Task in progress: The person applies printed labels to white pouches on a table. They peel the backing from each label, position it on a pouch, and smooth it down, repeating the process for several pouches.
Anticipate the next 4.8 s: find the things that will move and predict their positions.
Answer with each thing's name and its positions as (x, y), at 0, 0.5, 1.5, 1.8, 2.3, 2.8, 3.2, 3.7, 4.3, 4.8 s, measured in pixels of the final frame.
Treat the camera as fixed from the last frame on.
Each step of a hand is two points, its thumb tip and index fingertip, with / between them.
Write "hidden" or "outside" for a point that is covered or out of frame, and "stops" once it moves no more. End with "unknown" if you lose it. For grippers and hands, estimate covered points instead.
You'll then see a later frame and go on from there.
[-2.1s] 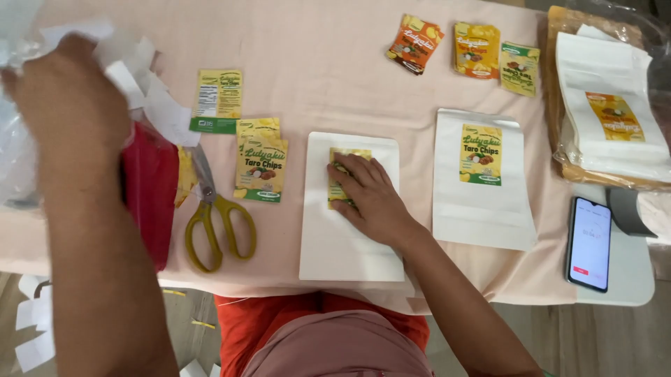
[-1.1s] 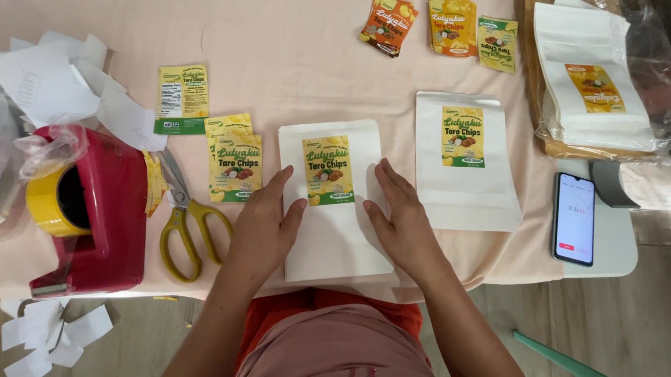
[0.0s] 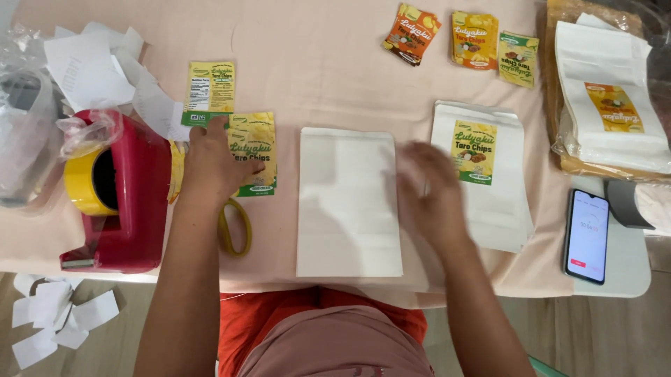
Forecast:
yellow-green taro chips label: (254, 163) (287, 164) (370, 242) (370, 242) (368, 237) (373, 233) (374, 238) (376, 240) (354, 198) (358, 191)
left hand: (261, 165)/(222, 120) (257, 150)/(264, 127) (342, 220)/(349, 219) (344, 224)/(349, 222) (349, 223)/(347, 222) (341, 223)/(343, 229) (347, 224)/(348, 230) (351, 228)/(349, 231) (356, 226)/(355, 226) (351, 208)/(345, 207)
right hand: (400, 172)/(403, 153) (346, 203)/(340, 168) (355, 218)/(359, 213) (355, 221)/(360, 216) (357, 221)/(361, 216) (356, 220)/(359, 218) (360, 223)/(363, 223) (361, 228)/(364, 224) (364, 220)/(370, 195) (361, 216)/(364, 204)

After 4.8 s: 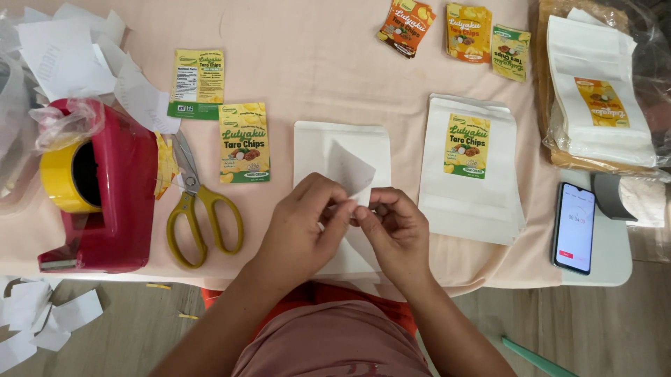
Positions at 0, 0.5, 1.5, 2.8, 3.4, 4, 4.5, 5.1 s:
yellow-green taro chips label: (358, 186) (366, 180) (339, 161) (339, 161) (338, 161) (338, 161) (338, 162) (342, 170)
white label backing paper: (350, 172) (335, 159) hidden hidden hidden hidden hidden hidden
left hand: (350, 203)/(344, 203) (338, 184)/(342, 174) (327, 156)/(327, 139) (324, 185)/(331, 157) (324, 184)/(330, 155) (323, 184)/(331, 155) (330, 186)/(339, 166) (327, 192)/(334, 168)
right hand: (359, 211)/(362, 200) (369, 202)/(361, 181) (343, 162)/(346, 153) (346, 183)/(352, 156) (345, 183)/(353, 156) (345, 184)/(352, 156) (350, 182)/(338, 163) (356, 172)/(360, 143)

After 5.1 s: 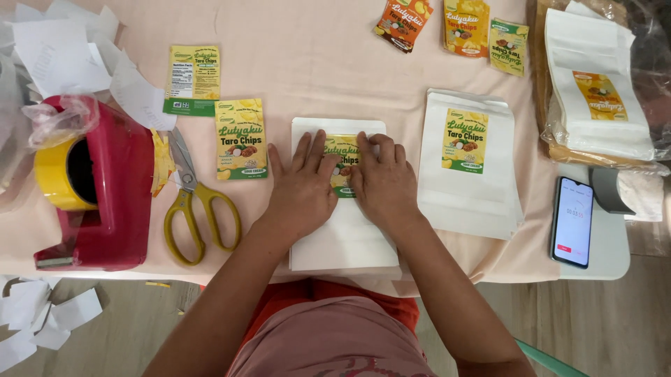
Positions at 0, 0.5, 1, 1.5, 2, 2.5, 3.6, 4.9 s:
white pouch: (342, 195) (342, 195) (342, 195) (342, 195) (342, 195) (339, 188) (416, 166) (489, 173)
yellow-green taro chips label: (343, 165) (340, 168) (337, 162) (334, 168) (339, 167) (339, 167) (425, 147) (489, 147)
white label backing paper: hidden hidden hidden (132, 31) (66, 64) stops
left hand: (328, 188)/(335, 164) (334, 210)/(336, 209) (332, 182)/(331, 181) (82, 32)/(96, 24) (267, 179)/(268, 165) (310, 204)/(300, 172) (304, 190)/(301, 162) (258, 155)/(209, 109)
right hand: (357, 168)/(361, 139) (331, 139)/(318, 140) (324, 134)/(316, 138) (317, 175)/(316, 143) (364, 199)/(384, 157) (363, 205)/(383, 163) (461, 176)/(487, 150) (356, 206)/(386, 153)

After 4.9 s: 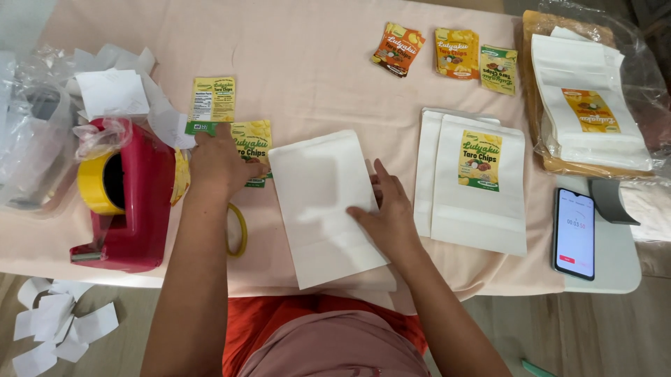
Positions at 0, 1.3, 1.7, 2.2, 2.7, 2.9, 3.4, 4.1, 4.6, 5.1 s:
white pouch: (328, 208) (342, 198) stops
yellow-green taro chips label: (252, 154) (361, 234) (363, 240) (365, 241) (366, 240) (366, 237) (367, 236) (369, 240) stops
left hand: (265, 169)/(224, 129) (331, 215)/(335, 212) (332, 222)/(338, 220) (338, 227)/(342, 225) (340, 226)/(340, 226) (338, 225)/(339, 228) (334, 221)/(333, 230) (340, 228)/(341, 231) stops
right hand: (352, 213)/(378, 164) (343, 213)/(352, 202) (344, 223)/(351, 214) (348, 228)/(356, 219) (352, 226)/(356, 221) (350, 226)/(354, 221) (351, 222)/(354, 222) (352, 227)/(356, 225) stops

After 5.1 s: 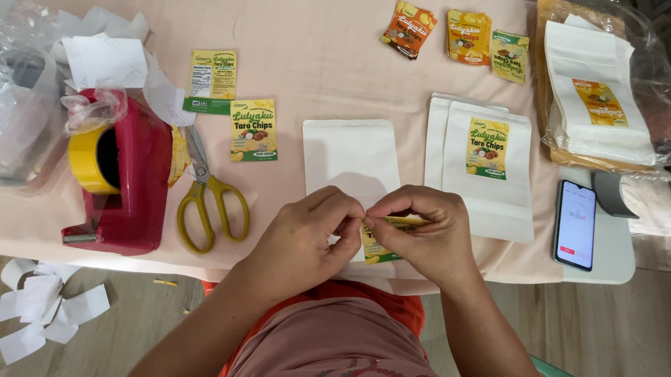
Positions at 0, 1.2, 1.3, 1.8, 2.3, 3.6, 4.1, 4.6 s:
yellow-green taro chips label: (385, 237) (359, 194) (353, 186) (367, 178) (358, 163) (348, 158) stops
white label backing paper: hidden (349, 179) (348, 175) (337, 163) hidden hidden hidden hidden
left hand: (354, 220)/(357, 226) (333, 200)/(339, 202) (361, 218)/(339, 197) (338, 182)/(314, 158) (340, 163)/(350, 145) (333, 174)/(340, 147) stops
right hand: (368, 221)/(371, 217) (368, 202)/(366, 190) (358, 207)/(359, 194) (373, 197)/(364, 180) (368, 182)/(402, 126) (354, 176)/(359, 153) stops

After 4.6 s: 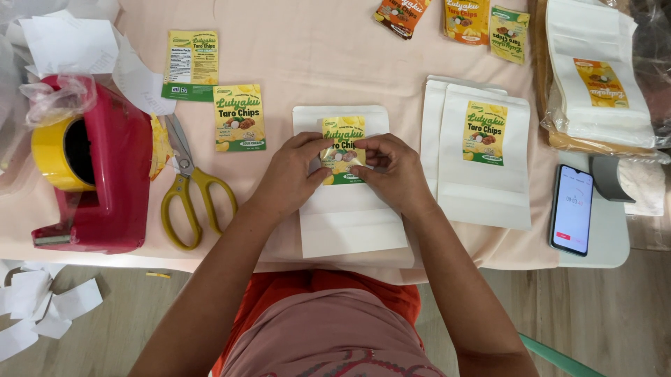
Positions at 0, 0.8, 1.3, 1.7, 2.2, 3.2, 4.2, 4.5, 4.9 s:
left hand: (327, 168)/(335, 140) (326, 169)/(334, 140) (327, 168)/(334, 139) (327, 169)/(334, 140) (326, 169)/(328, 142) (323, 175)/(328, 132) (333, 155)/(331, 151) (341, 183)/(339, 187) (207, 119)/(221, 101)
right hand: (349, 172)/(354, 145) (350, 171)/(354, 143) (350, 170)/(354, 144) (350, 170)/(354, 144) (352, 170)/(350, 150) (340, 159)/(354, 124) (327, 119)/(321, 127) (325, 122)/(321, 124) (320, 151)/(320, 127)

